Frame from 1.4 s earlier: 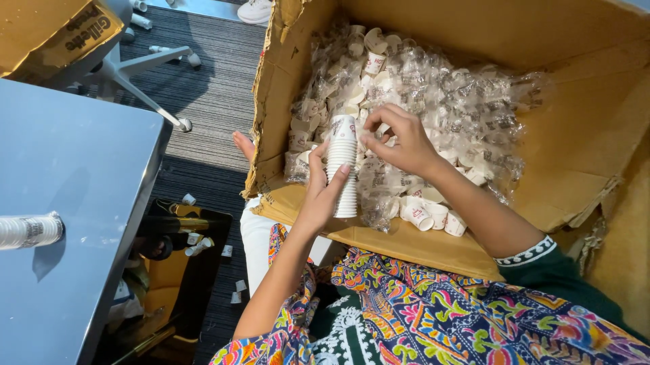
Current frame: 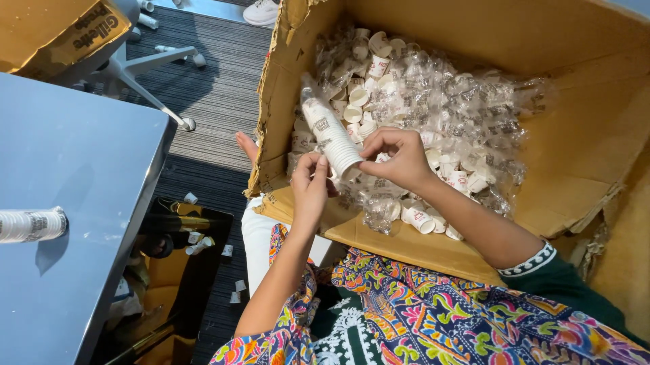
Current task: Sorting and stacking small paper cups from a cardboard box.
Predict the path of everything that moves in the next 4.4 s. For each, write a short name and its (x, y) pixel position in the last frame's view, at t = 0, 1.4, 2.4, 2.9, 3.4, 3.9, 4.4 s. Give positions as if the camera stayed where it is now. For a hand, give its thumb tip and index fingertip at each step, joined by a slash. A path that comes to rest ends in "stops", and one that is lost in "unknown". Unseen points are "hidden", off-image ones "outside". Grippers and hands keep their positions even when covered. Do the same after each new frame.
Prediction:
stack of paper cups in a clear plastic sleeve: (330, 135) (346, 147) (381, 129) (358, 148) (349, 148) (332, 163) (333, 156)
left hand: (323, 158)/(328, 164) (330, 152)/(337, 162) (321, 132)/(342, 150) (342, 148)/(336, 123) (352, 156)/(346, 128) (331, 158)/(335, 142) (338, 152)/(318, 133)
right hand: (361, 165)/(366, 157) (365, 155)/(363, 138) (408, 95)/(411, 99) (383, 105)/(391, 109) (382, 110)/(376, 120) (346, 188)/(339, 159) (361, 165)/(355, 157)

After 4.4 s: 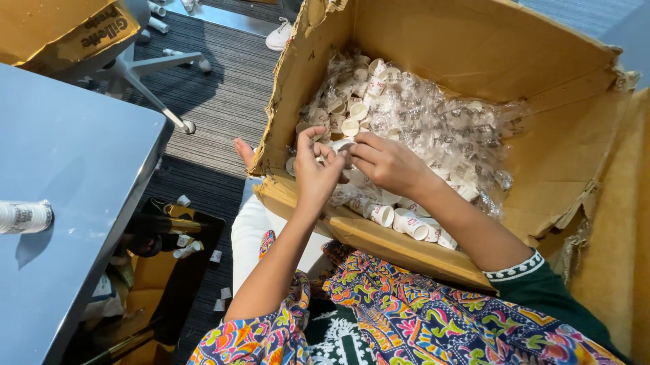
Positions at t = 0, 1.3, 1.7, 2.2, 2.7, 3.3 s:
stack of paper cups in a clear plastic sleeve: (342, 150) (44, 157) (14, 162) (24, 155) stops
left hand: (343, 151)/(324, 131) (99, 160)/(27, 173) (73, 164)/(8, 177) (336, 169)/(335, 134) (329, 184)/(327, 150) (346, 170)/(329, 142)
right hand: (364, 166)/(359, 158) (340, 215)/(335, 208) (341, 215)/(338, 208) (349, 214)/(343, 203) (369, 149)/(372, 143) (350, 176)/(331, 133)

